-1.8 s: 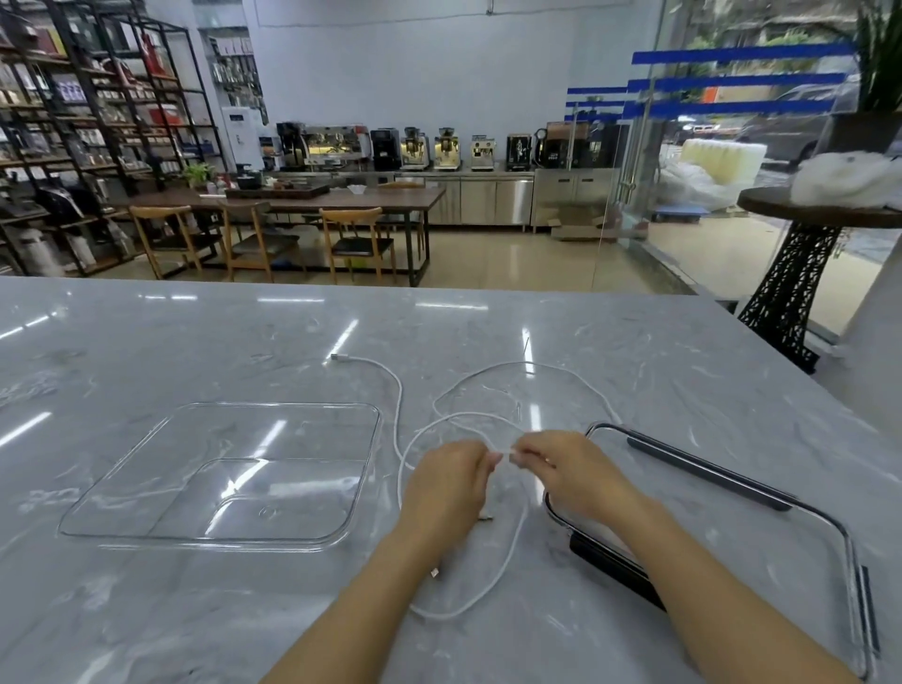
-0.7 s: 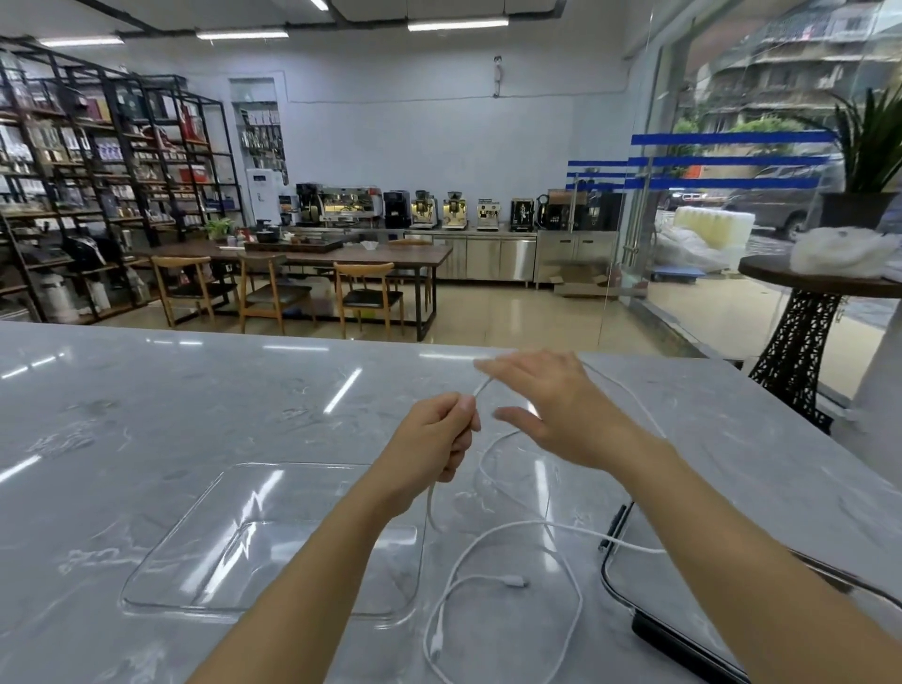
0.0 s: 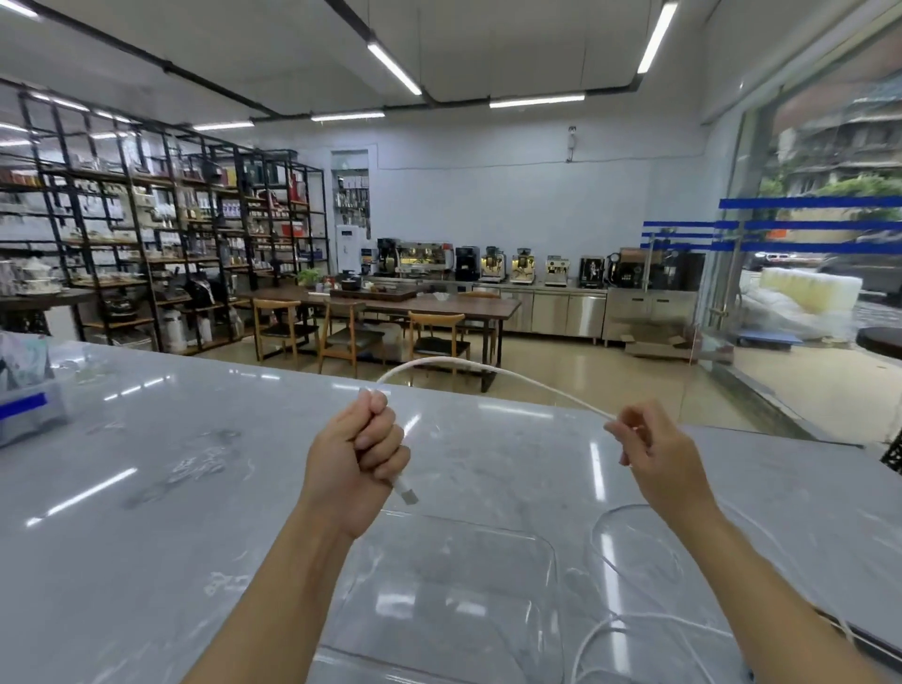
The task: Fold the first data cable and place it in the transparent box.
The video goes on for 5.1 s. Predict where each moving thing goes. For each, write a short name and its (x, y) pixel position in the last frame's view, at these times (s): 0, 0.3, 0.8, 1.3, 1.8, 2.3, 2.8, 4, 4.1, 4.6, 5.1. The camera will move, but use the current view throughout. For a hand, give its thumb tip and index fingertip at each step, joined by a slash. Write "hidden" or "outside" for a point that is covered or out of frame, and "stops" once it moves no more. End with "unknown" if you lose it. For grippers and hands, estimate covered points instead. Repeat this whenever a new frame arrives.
white USB-A data cable: (543, 386) (464, 457) (430, 487) (431, 506) (445, 522) (452, 490) (379, 358) (423, 475) (430, 478) (424, 484) (382, 425)
left hand: (371, 392)/(380, 413) (352, 393)/(365, 414) (400, 485)/(407, 510) (386, 464)/(406, 467) (419, 460)/(431, 480) (410, 440)/(396, 457) (324, 319)/(330, 331) (427, 409)/(442, 449) (426, 411)/(421, 454) (406, 417)/(425, 451) (343, 364)/(346, 384)
right hand: (606, 421)/(616, 424) (537, 489)/(525, 477) (440, 420)/(444, 436) (436, 453)/(414, 464) (437, 459)/(426, 480) (474, 440)/(468, 430) (477, 430)/(488, 417) (417, 420)/(426, 430) (409, 422)/(439, 425) (460, 376)/(475, 383) (477, 467)/(490, 463)

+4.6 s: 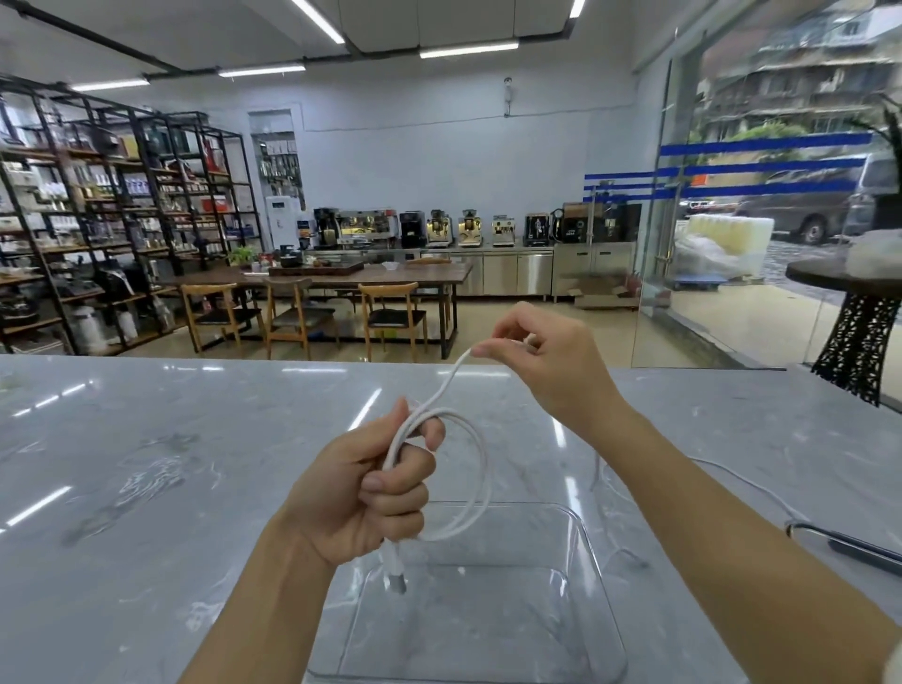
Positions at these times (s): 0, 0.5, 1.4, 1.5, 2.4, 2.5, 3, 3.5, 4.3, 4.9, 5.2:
white USB-A data cable: (440, 472) (373, 411) (421, 499) (430, 501) (431, 466) (430, 471) (451, 487) (429, 467) (453, 503) (483, 552) (478, 553)
left hand: (421, 401)/(455, 439) (330, 345)/(340, 369) (437, 420)/(424, 494) (431, 407)/(431, 477) (412, 409)/(427, 434) (411, 409)/(427, 438) (433, 427)/(433, 457) (408, 407)/(419, 430) (443, 443)/(443, 456) (422, 518)/(421, 542) (433, 535)/(439, 540)
right hand: (472, 345)/(489, 351) (491, 443)/(505, 437) (422, 458)/(414, 458) (424, 438)/(419, 454) (452, 418)/(452, 410) (446, 423)/(449, 417) (446, 469)/(450, 427) (457, 476)/(461, 495) (467, 482)/(479, 502) (477, 496)/(482, 530) (471, 494)/(485, 522)

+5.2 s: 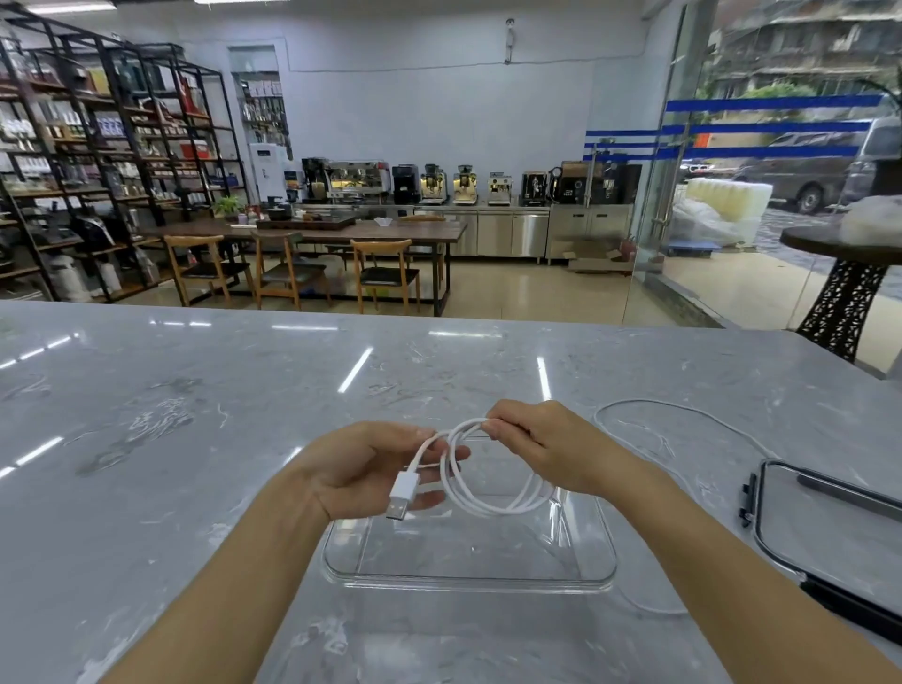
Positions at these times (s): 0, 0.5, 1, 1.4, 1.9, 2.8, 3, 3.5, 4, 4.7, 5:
white USB-A data cable: (489, 470) (489, 475) (477, 465) (450, 439) (443, 479) (462, 484) (465, 480) (459, 478) (438, 491) (438, 519) (433, 518)
left hand: (451, 451)/(455, 457) (481, 461)/(435, 438) (427, 432)/(430, 428) (440, 470)/(448, 447) (422, 458)/(435, 459) (456, 453)/(466, 451) (456, 450)/(469, 451) (450, 445)/(460, 461) (414, 478)/(410, 464) (409, 500)/(409, 483) (416, 492)/(407, 473)
right hand: (482, 421)/(495, 445) (489, 422)/(494, 444) (471, 436)/(481, 438) (481, 436)/(469, 446) (462, 470)/(461, 408) (474, 462)/(470, 456) (474, 439)/(480, 450) (477, 435)/(485, 440) (449, 472)/(467, 461) (452, 496)/(451, 483) (450, 495)/(451, 479)

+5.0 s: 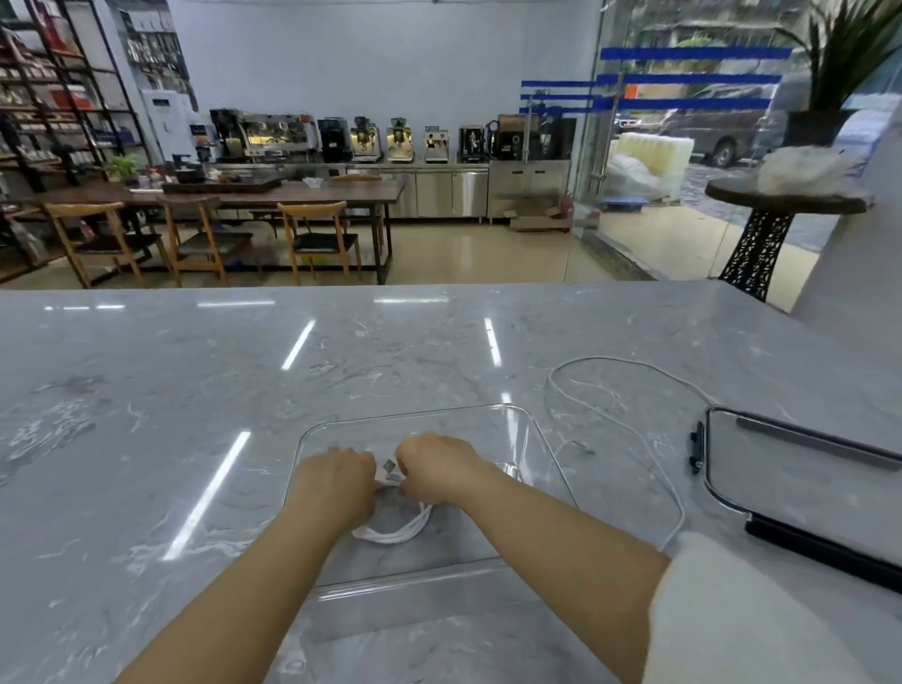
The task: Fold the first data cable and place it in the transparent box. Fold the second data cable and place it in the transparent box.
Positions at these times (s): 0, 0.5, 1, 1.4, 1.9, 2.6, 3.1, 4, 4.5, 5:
thin white data cable: (627, 361) (627, 361) (627, 361) (627, 361) (612, 372) (666, 343) (649, 405) (585, 285) (495, 384) (483, 398)
left hand: (371, 480)/(360, 460) (511, 399)/(486, 366) (630, 429)/(618, 401) (596, 447)/(598, 425) (635, 419)/(634, 421) (660, 372)/(642, 404) (668, 332)/(679, 376) (523, 347)/(536, 382) (416, 326)/(443, 352) (478, 371)/(496, 402)
right hand: (408, 479)/(408, 461) (510, 389)/(501, 353) (663, 430)/(656, 404) (655, 457)/(652, 448) (656, 431)/(645, 419) (738, 328)/(730, 340) (679, 353)/(659, 351) (621, 275)/(610, 273) (549, 406)/(551, 407) (498, 352)/(480, 341)

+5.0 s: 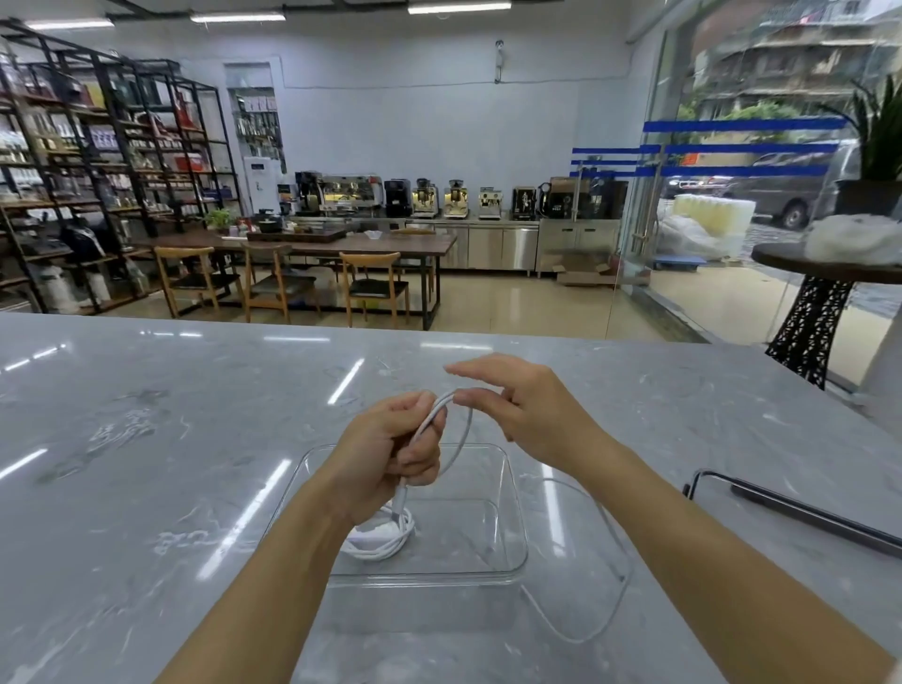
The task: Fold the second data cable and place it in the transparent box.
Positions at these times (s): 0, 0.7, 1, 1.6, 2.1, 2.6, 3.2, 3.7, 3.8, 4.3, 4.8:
thin white data cable: (458, 430) (428, 367) (397, 403) (402, 501) (383, 385) (390, 455) (289, 423) (374, 396) (357, 367) (328, 375) (326, 389)
left hand: (438, 402)/(444, 427) (357, 364)/(353, 385) (333, 353)/(351, 373) (422, 435)/(428, 480) (334, 402)/(336, 432) (370, 450)/(342, 504) (249, 366)/(236, 396) (354, 333)/(333, 371) (335, 308)/(313, 349) (300, 309)/(290, 347) (294, 316)/(306, 345)
right hand: (454, 388)/(444, 378) (516, 390)/(518, 382) (499, 454)/(497, 457) (406, 483)/(430, 458) (465, 458)/(445, 419) (525, 311)/(526, 332) (499, 412)/(492, 417) (360, 438)/(367, 378) (406, 375)/(434, 354) (485, 378)/(441, 378) (398, 462)/(361, 455)

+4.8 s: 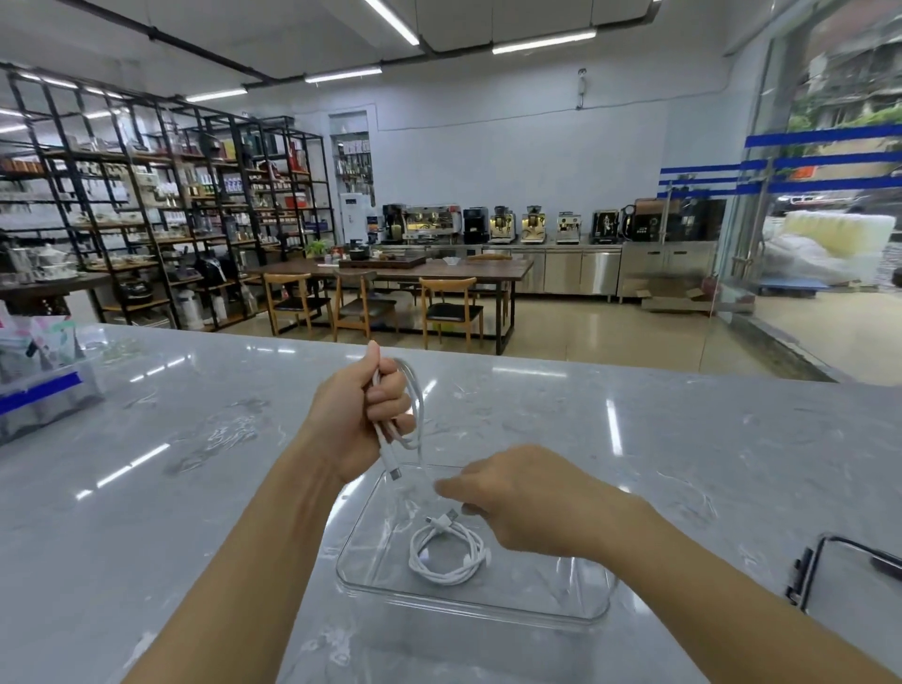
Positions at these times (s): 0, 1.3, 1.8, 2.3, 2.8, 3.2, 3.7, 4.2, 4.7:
thin white data cable: (404, 412) (476, 438) (477, 455) (486, 453) (474, 454) (472, 444) (481, 451) (482, 453) (471, 449)
left hand: (379, 341)/(390, 369) (460, 382)/(426, 424) (462, 401)/(434, 436) (473, 396)/(448, 433) (459, 389)/(462, 415) (450, 390)/(450, 415) (455, 399)/(454, 429) (458, 403)/(453, 426) (446, 394)/(432, 416)
right hand: (470, 490)/(434, 479) (510, 404)/(491, 431) (556, 441)/(551, 412) (487, 423)/(478, 422) (476, 418)/(470, 435) (504, 449)/(507, 456) (499, 442)/(500, 435) (477, 451)/(473, 448) (507, 450)/(503, 469)

